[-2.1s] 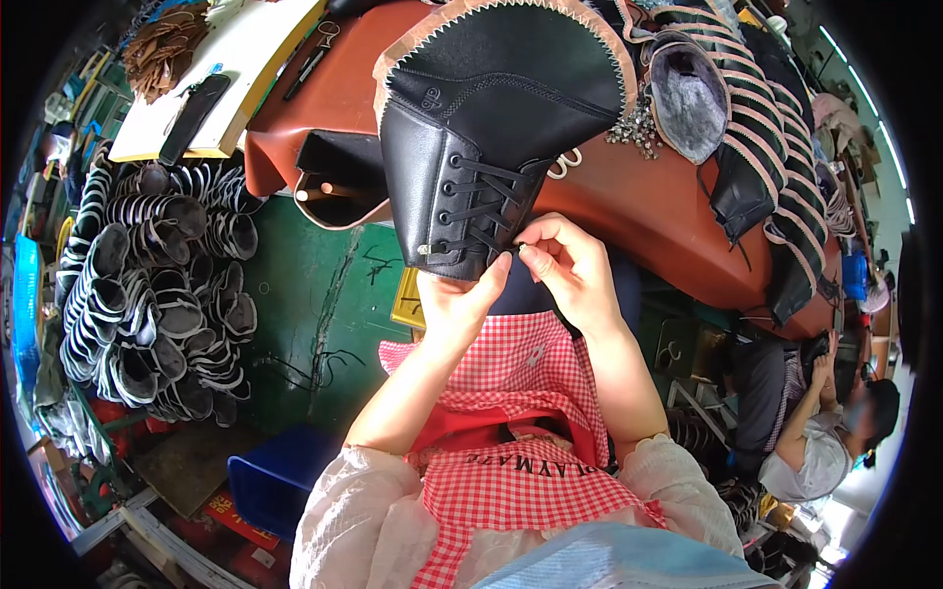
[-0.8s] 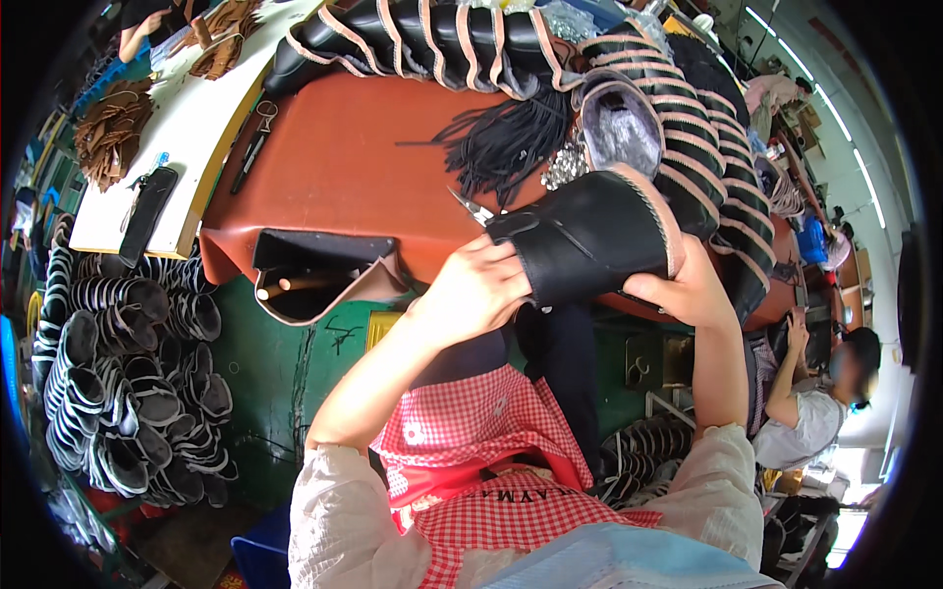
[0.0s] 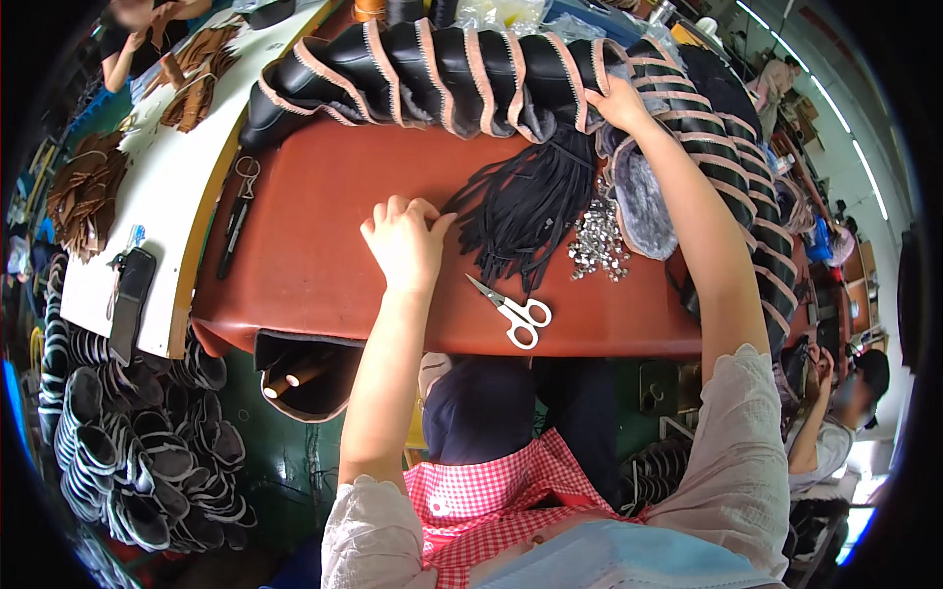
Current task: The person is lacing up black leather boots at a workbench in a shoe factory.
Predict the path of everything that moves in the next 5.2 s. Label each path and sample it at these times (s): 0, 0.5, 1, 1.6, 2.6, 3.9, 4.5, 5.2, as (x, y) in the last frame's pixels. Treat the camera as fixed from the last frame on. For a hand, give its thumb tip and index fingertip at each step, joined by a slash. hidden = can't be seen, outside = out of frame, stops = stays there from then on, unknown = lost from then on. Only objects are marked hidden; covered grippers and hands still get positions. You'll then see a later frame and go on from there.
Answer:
black leather boot upper: (641, 203) (641, 203) (660, 188) (704, 195) (481, 410) (485, 408) (494, 405) (495, 434)
black shoelace: hidden hidden hidden (393, 197) (467, 308) (527, 440) (530, 443) (406, 443)
left hand: (448, 218)/(430, 218) (443, 200)/(428, 211) (433, 190)/(423, 205) (285, 228)/(298, 231) (464, 349)/(451, 319) (488, 431)/(488, 421) (500, 421)/(499, 413) (374, 459)/(366, 433)
right hand: (582, 90)/(593, 85) (576, 74)/(586, 65) (588, 175)/(629, 157) (706, 159)/(710, 168) (553, 383)/(559, 375) (527, 417)/(531, 411) (524, 422)/(531, 420) (491, 464)/(507, 460)

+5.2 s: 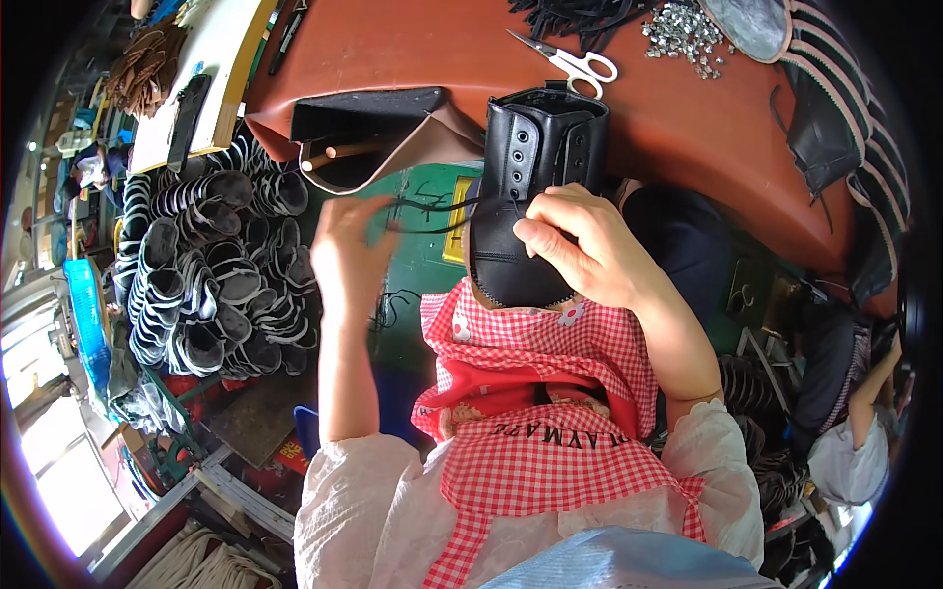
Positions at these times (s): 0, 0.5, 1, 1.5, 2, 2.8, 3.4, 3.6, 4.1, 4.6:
black leather boot upper: (530, 203) (520, 201) (532, 200) (532, 200) (531, 201) (541, 222) stops
black shoelace: (435, 216) (485, 224) (469, 244) (489, 253) (497, 258) (501, 214) (560, 143) (560, 150) (663, 147) (559, 197)
left hand: (396, 232)/(388, 197) (406, 177)/(410, 162) (486, 199)/(480, 185) (499, 202)/(491, 187) (499, 209)/(495, 184) (458, 242)/(487, 217) (560, 115)/(578, 88) (563, 127)/(582, 106) (559, 171)/(526, 123) (265, 160)/(284, 147)
right hand: (515, 237)/(543, 245) (568, 296)/(583, 285) (558, 191)/(561, 186) (528, 200)/(530, 195) (525, 208)/(533, 203) (564, 174)/(562, 202) (579, 89)/(561, 77) (565, 101)/(548, 84) unknown

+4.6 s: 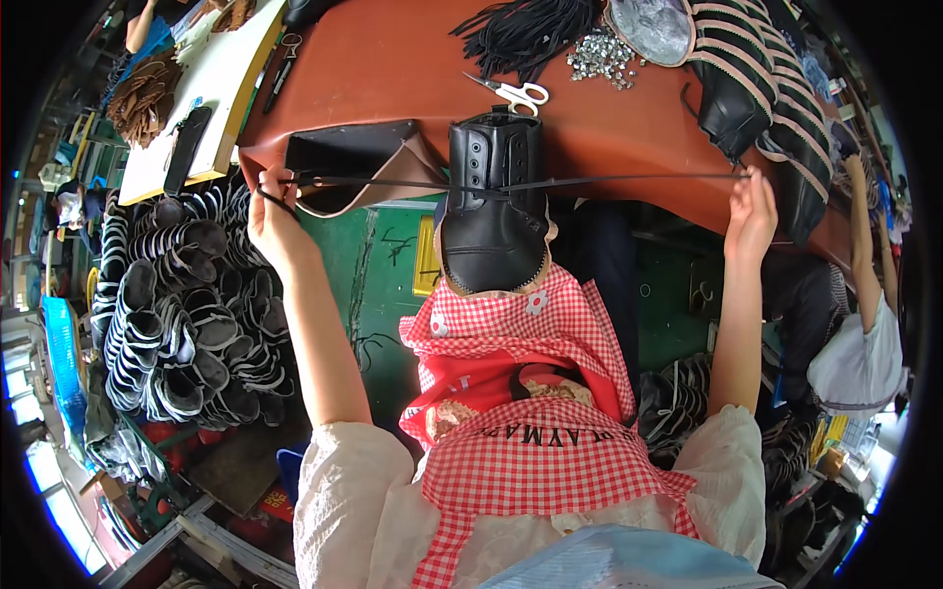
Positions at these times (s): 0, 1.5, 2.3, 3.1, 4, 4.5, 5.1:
black leather boot upper: (495, 206) (507, 198) (491, 195) (479, 200) (486, 206) (491, 198) (508, 233)
black shoelace: (508, 188) (530, 201) (426, 199) (436, 212) (459, 222) (530, 152) (568, 151)
left hand: (273, 176)/(289, 167) (505, 197)/(506, 184) (245, 228)/(245, 220) (447, 178)/(447, 168) (460, 181)/(451, 164) (460, 172)/(460, 143) (558, 163)/(556, 152)
right hand: (752, 174)/(743, 164) (536, 202)/(534, 184) (505, 183)/(506, 166) (489, 190)/(491, 183) (479, 177)/(476, 179) (653, 139)/(639, 132) (589, 163)/(578, 136)

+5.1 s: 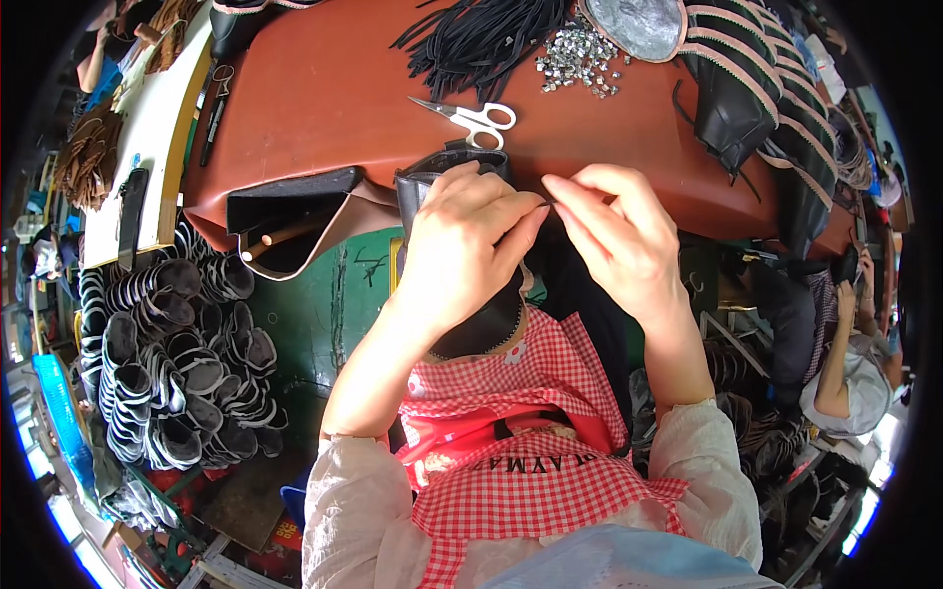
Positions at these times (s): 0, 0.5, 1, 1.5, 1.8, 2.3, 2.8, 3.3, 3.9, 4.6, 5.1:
black leather boot upper: (479, 302) (465, 253) (470, 254) (470, 269) (465, 264) (461, 253) (445, 266) (450, 262) (454, 257) (461, 262) (455, 270)
black shoelace: (547, 203) (500, 214) (486, 244) (472, 225) (429, 205) (450, 216) (373, 263) (431, 301) (438, 293) (434, 254) (404, 296)
left hand: (535, 217)/(532, 203) (442, 185)/(437, 173) (464, 200)/(464, 185) (449, 203)/(453, 194) (343, 205)/(341, 200) (418, 260)/(416, 243) (313, 244)/(314, 228) (402, 243)/(395, 228) (425, 244)/(416, 230) (423, 245)/(414, 237) (395, 243)/(392, 238)
right hand: (574, 214)/(560, 185) (545, 187)/(543, 171) (499, 210)/(500, 193) (491, 208)/(492, 199) (489, 210)/(495, 196) (514, 207)/(510, 193) (426, 292)/(426, 268) (464, 249)/(464, 240) (453, 239)/(454, 229) (450, 242)/(446, 237) (443, 250)/(451, 246)

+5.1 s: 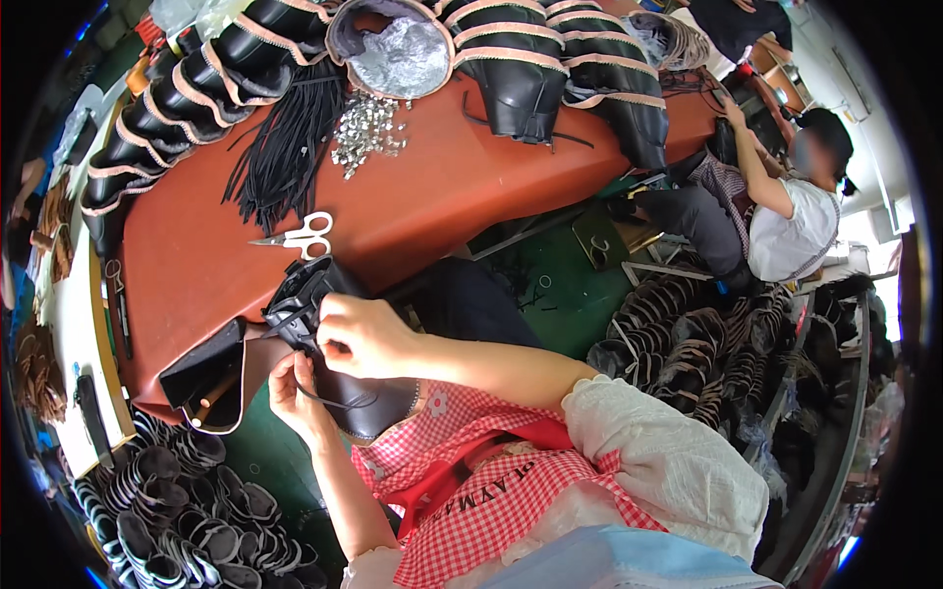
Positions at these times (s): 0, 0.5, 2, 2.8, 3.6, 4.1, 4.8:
black leather boot upper: (343, 361) (353, 353) (358, 346) (348, 350) (335, 366) (350, 354) (347, 355)
black shoelace: (324, 398) (434, 291) (394, 344) (337, 324) (295, 367) (324, 346) (327, 339)
left hand: (301, 357)/(297, 354) (340, 318)/(333, 302) (346, 311)/(342, 301) (261, 363)/(257, 359) (293, 369)/(278, 356) (311, 319)/(296, 310) (311, 315)/(289, 302)
right hand: (332, 347)/(336, 341) (585, 243)/(583, 242) (366, 296)/(366, 287) (376, 300)/(371, 287) (309, 361)/(304, 354) (323, 290)/(316, 285) (324, 301)/(317, 291)

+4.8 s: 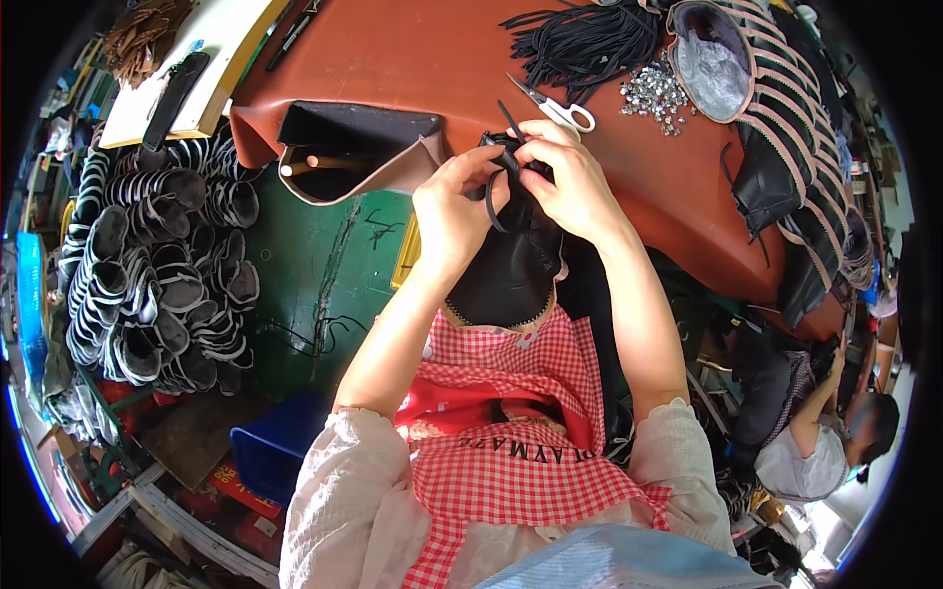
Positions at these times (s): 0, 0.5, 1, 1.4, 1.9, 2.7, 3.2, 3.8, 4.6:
black shoelace: (495, 209) (557, 170) (524, 230) (484, 227) (512, 211) (514, 200) (533, 198) (529, 205) (543, 219)
left hand: (502, 179)/(494, 151) (523, 190)/(524, 160) (522, 229)/(532, 217) (466, 245)/(470, 236) (474, 217)/(477, 207) (458, 173)/(455, 163) (531, 185)/(545, 173) (542, 163)/(546, 151) (553, 191)/(555, 187)
right hand: (522, 179)/(524, 167) (631, 180)/(626, 173) (498, 131)/(503, 118) (534, 172)/(539, 167) (522, 176)/(522, 169) (570, 177)/(564, 152) (554, 194)/(557, 175) (546, 207)/(556, 204) (558, 211)/(563, 204)

